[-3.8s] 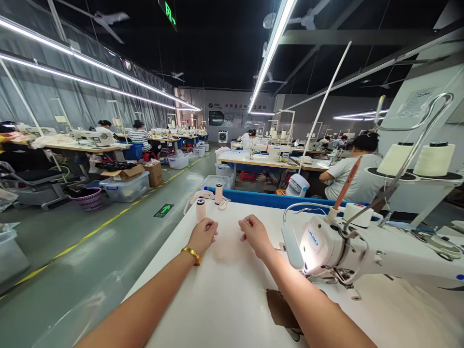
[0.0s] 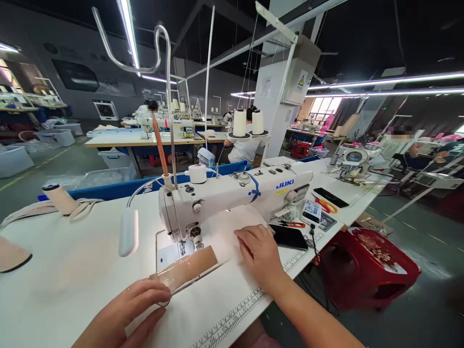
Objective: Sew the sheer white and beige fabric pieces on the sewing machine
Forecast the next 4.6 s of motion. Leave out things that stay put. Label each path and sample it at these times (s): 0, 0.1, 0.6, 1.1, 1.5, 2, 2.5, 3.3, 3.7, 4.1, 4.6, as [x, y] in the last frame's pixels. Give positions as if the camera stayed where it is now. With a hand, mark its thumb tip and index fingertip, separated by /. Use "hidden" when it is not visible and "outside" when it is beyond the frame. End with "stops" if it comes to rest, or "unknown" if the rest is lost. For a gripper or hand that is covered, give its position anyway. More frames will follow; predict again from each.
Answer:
sheer beige fabric piece: [239, 232] [231, 240] [193, 305] [182, 311] [189, 301] [180, 297] [181, 298] [181, 300] [183, 300] [188, 301] [190, 294]
left hand: [165, 313]/[174, 300] [172, 303]/[180, 291] [177, 299]/[173, 292] [173, 281]/[162, 288] [179, 280]/[170, 287] [180, 270]/[174, 286] [182, 274]/[175, 284] [182, 276]/[176, 279] [183, 278]/[175, 285] [183, 272]/[177, 280] [181, 272]/[184, 285]
right hand: [240, 242]/[230, 237] [225, 272]/[210, 266] [203, 297]/[199, 301] [210, 300]/[203, 303] [195, 280]/[190, 269] [184, 269]/[187, 271] [184, 273]/[188, 277] [185, 275]/[188, 280] [187, 276]/[191, 279] [194, 269]/[195, 272] [195, 264]/[191, 265]

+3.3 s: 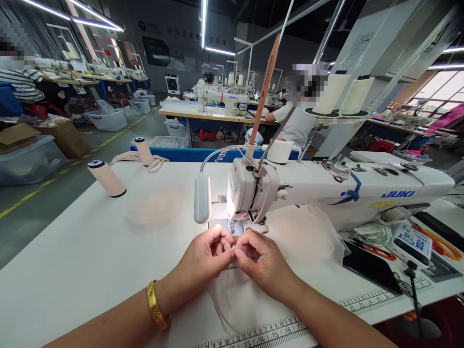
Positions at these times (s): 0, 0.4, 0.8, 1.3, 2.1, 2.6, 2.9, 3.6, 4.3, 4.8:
sheer beige fabric piece: [232, 274] [233, 274] [234, 275] [236, 269] [238, 264] [235, 256] [239, 240] [236, 238] [236, 239] [239, 256]
left hand: [237, 253]/[229, 251] [237, 255]/[228, 257] [232, 246]/[226, 251] [231, 245]/[231, 258] [231, 248]/[234, 247] [222, 265]/[226, 269] [225, 242]/[230, 246] [235, 240]/[232, 250] [236, 238]/[233, 250] [235, 266]/[237, 279]
right hand: [238, 251]/[240, 257] [239, 252]/[243, 258] [242, 246]/[245, 251] [243, 242]/[239, 242] [248, 238]/[237, 235] [243, 273]/[244, 267] [248, 238]/[242, 245] [249, 234]/[243, 246] [250, 233]/[246, 246] [239, 270]/[258, 278]

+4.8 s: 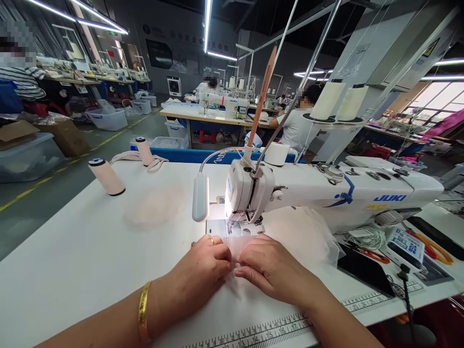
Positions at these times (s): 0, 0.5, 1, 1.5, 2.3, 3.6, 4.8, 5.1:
sheer beige fabric piece: [236, 256] [233, 251] [232, 247] [230, 242] [230, 236] [230, 245] stops
left hand: [231, 265]/[233, 279] [228, 249]/[235, 255] [227, 249]/[230, 259] [227, 243]/[231, 251] [223, 244]/[226, 255] [227, 255]/[217, 259] [218, 245]/[224, 253] [222, 260]/[231, 272]
right hand: [235, 269]/[253, 277] [235, 260]/[245, 263] [233, 269]/[240, 265] [233, 264]/[240, 261] [238, 253]/[240, 262] [241, 251]/[229, 249] [255, 247]/[245, 252] [248, 253]/[235, 259]

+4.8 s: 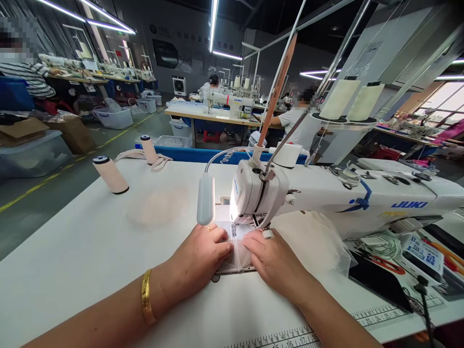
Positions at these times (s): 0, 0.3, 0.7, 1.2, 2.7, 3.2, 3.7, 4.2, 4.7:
sheer beige fabric piece: [238, 246] [237, 248] [235, 243] [234, 235] [220, 259] [236, 259] [236, 260] [236, 258] [256, 325]
left hand: [222, 248]/[229, 256] [226, 264]/[236, 278] [220, 258]/[228, 271] [224, 240]/[230, 248] [212, 234]/[208, 244] [225, 246]/[237, 240] [225, 244]/[238, 246] [225, 244]/[233, 252] [249, 294]/[251, 307]
right hand: [261, 251]/[250, 256] [254, 258]/[240, 263] [251, 257]/[239, 262] [254, 248]/[237, 246] [241, 277]/[236, 279] [243, 251]/[241, 259] [243, 252]/[241, 260] [241, 255]/[237, 249] [267, 301]/[270, 312]

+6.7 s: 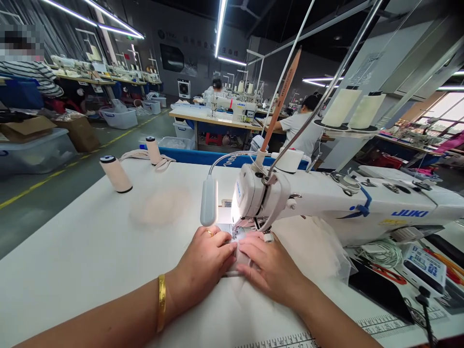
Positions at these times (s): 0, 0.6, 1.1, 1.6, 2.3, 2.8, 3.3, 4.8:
sheer beige fabric piece: [239, 257] [243, 247] [236, 254] [236, 249] [236, 243] stops
left hand: [233, 251]/[238, 252] [232, 245]/[230, 253] [227, 253]/[233, 263] [228, 248]/[234, 255] [228, 242]/[231, 250] [229, 237]/[231, 244] [230, 252]/[223, 259] [228, 252]/[232, 261]
right hand: [239, 265]/[238, 257] [254, 236]/[251, 247] [237, 280]/[241, 273] [239, 266]/[241, 262] [241, 257]/[239, 255] [243, 249]/[240, 240] [244, 259]/[235, 250] [246, 247]/[236, 244]

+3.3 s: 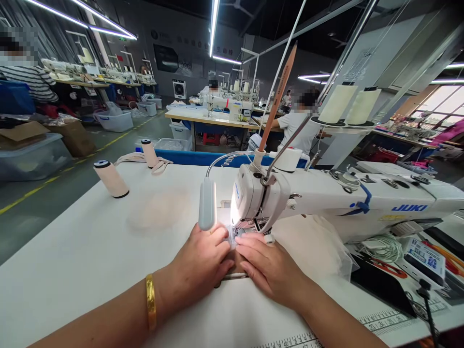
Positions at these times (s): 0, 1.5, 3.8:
sheer beige fabric piece: [234, 242] [236, 241] [125, 219]
left hand: [231, 254]/[224, 261] [229, 254]/[233, 262] [130, 191]/[131, 200]
right hand: [246, 260]/[236, 251] [247, 248]/[236, 245] [166, 190]/[174, 197]

